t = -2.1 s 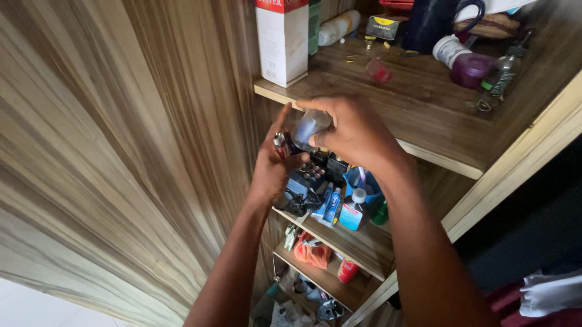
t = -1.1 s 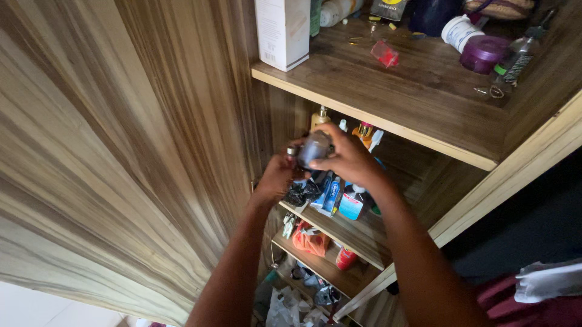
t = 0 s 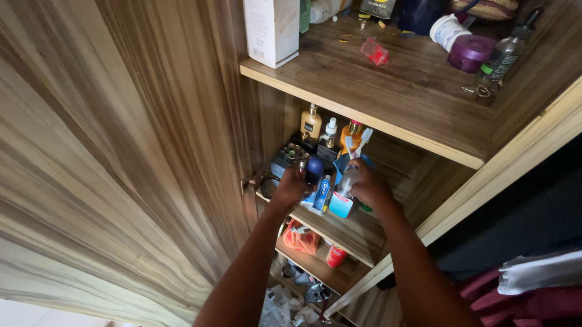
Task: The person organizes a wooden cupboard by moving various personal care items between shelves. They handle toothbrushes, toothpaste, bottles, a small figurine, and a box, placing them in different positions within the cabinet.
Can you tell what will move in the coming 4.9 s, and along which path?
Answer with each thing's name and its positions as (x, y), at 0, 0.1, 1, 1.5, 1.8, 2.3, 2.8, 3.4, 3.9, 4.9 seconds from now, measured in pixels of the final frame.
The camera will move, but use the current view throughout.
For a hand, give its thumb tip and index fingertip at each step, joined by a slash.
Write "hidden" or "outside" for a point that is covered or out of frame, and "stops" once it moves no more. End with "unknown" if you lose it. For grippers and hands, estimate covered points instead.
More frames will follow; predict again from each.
blue roll-on deodorant: (314, 168) (315, 168) (357, 149) (339, 147) (281, 165) (255, 173) (271, 172) (292, 175) (302, 152) (272, 158)
red lighter: (302, 167) (303, 167) (294, 161) (279, 165) (268, 174) (243, 182) (260, 181) hidden hidden hidden
crumpled black bundle: (299, 193) (299, 193) (299, 193) (299, 193) (299, 193) (306, 171) (311, 158) (319, 207) (314, 200) (306, 190)
left hand: (318, 187)/(318, 167) (316, 188)/(316, 166) (294, 158)/(305, 156) (283, 164)/(291, 159) (291, 183)/(284, 171) (266, 190)/(256, 175) (284, 186)/(275, 176) (285, 195)/(271, 172) (269, 185)/(263, 176) (286, 167)/(269, 159)
right hand: (350, 193)/(351, 164) (350, 190)/(352, 163) (350, 159)/(357, 142) (330, 159)/(341, 140) (298, 169)/(299, 152) (305, 196)/(303, 189) (320, 148)/(321, 134) (290, 184)/(293, 175) (295, 156)/(308, 150) (312, 169)/(318, 169)

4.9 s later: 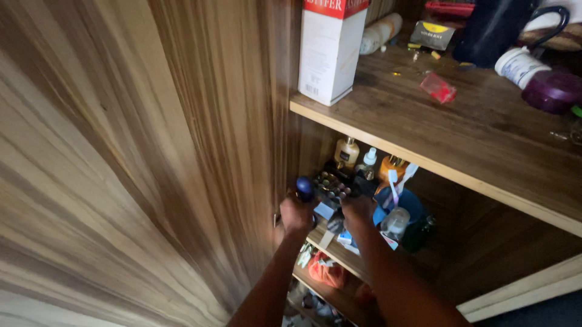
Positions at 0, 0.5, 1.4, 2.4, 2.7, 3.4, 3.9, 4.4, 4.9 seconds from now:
blue roll-on deodorant: (304, 189) (303, 189) (306, 193) (313, 194) (315, 195) (341, 191) (353, 180) (347, 189) (357, 197)
crumpled black bundle: (336, 223) (330, 219) (316, 228) (323, 231) (317, 235) hidden hidden hidden hidden
left hand: (319, 200)/(301, 189) (317, 201)/(300, 187) (317, 201)/(301, 196) (320, 201)/(301, 185) (324, 200)/(304, 190) (339, 195)/(330, 183) (324, 196)/(324, 193) (322, 195)/(322, 191) (321, 200)/(318, 191)
right hand: (343, 200)/(349, 200) (342, 197)/(346, 197) (323, 202)/(325, 203) (331, 199)/(329, 200) (318, 208)/(319, 207) (331, 209)/(335, 189) (348, 187)/(358, 178) (343, 184)/(353, 168) (354, 168)/(353, 165)

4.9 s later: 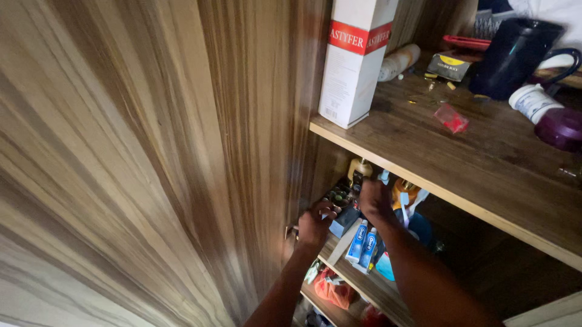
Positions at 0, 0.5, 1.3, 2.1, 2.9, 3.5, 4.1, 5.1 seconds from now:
crumpled black bundle: hidden hidden hidden hidden (364, 199) (384, 210) hidden hidden
left hand: (332, 216)/(330, 207) (333, 219)/(333, 208) (334, 220)/(335, 210) (337, 219)/(337, 209) (360, 212)/(355, 212) (358, 223)/(357, 212) (353, 230)/(352, 214) (376, 224)/(372, 212)
right hand: (366, 187)/(365, 185) (358, 197)/(367, 183) (363, 201)/(366, 206) (363, 203)/(366, 205) (361, 173)/(360, 171) (386, 209)/(393, 201) (427, 207)/(448, 199) (385, 251)/(382, 214)

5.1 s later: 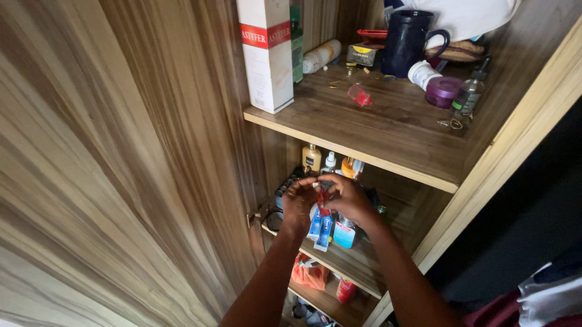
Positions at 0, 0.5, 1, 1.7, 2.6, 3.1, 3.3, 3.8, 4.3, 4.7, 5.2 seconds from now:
red lighter: (322, 199) (329, 186) (320, 196) (350, 179) hidden hidden hidden (309, 216) stops
left hand: (318, 189)/(314, 179) (309, 189)/(308, 179) (308, 188)/(309, 180) (292, 187)/(290, 181) (295, 202)/(299, 206) (291, 194)/(294, 195) (290, 194)/(293, 197) (296, 206)/(295, 201) (298, 184)/(299, 182) (286, 162)/(289, 156) (286, 134)/(276, 126)
right hand: (325, 207)/(320, 178) (331, 182)/(323, 181) (324, 191)/(314, 192) (349, 176)/(358, 165) (311, 200)/(312, 198) (304, 218)/(304, 214) (307, 207)/(307, 200) (320, 172)/(314, 168) (319, 176)/(317, 171) (310, 170)/(307, 163) (318, 109)/(319, 103)

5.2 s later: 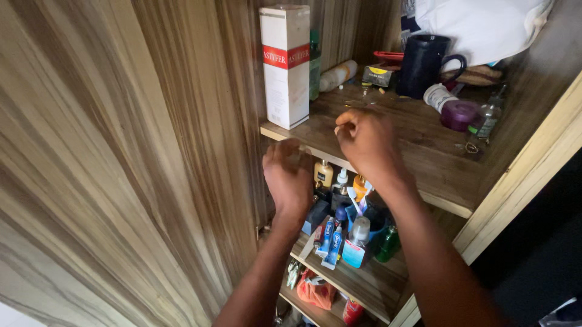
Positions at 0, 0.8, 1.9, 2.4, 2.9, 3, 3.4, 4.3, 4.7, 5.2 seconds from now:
white and red Astyfer box: (286, 67) (286, 67) (293, 58) (303, 56) (306, 58) (310, 57) (305, 61) (301, 62) (321, 51) (327, 44)
left hand: (304, 151)/(296, 143) (311, 137)/(296, 124) (312, 98)/(268, 74) (314, 95)/(280, 76) (318, 96)/(276, 71) (322, 95)/(280, 73) (326, 87)/(280, 73) (325, 83)/(293, 76) (354, 74)/(313, 66) (340, 62)/(323, 58)
right hand: (338, 129)/(339, 122) (339, 138)/(337, 131) (336, 140)/(339, 131) (337, 141)/(339, 132) (337, 138)/(339, 130) (336, 138)/(339, 130) (335, 137)/(339, 130) (337, 134)/(356, 104) (340, 155)/(335, 146) (350, 130)/(352, 113)

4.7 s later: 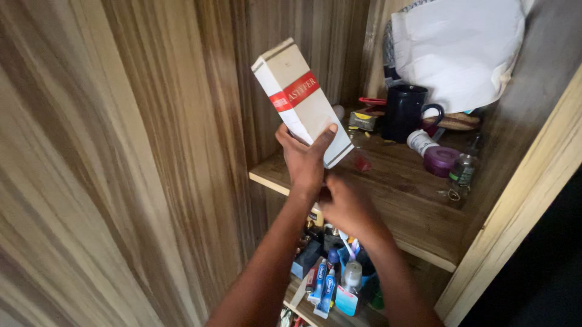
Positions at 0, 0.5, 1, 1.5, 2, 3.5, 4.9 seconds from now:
white and red Astyfer box: (302, 104) (308, 98) (336, 123) (326, 127) (332, 130) (271, 238) (342, 245)
left hand: (332, 127)/(294, 118) (319, 116)/(305, 109) (343, 164)/(315, 122) (331, 88)/(307, 63) (346, 105)/(311, 82) (285, 256)/(257, 215) (322, 263)/(317, 232)
right hand: (323, 202)/(318, 193) (331, 177)/(334, 161) (316, 181)/(347, 142) (319, 189)/(346, 149) (316, 187)/(342, 146) (269, 268)/(262, 225) (363, 242)/(377, 221)

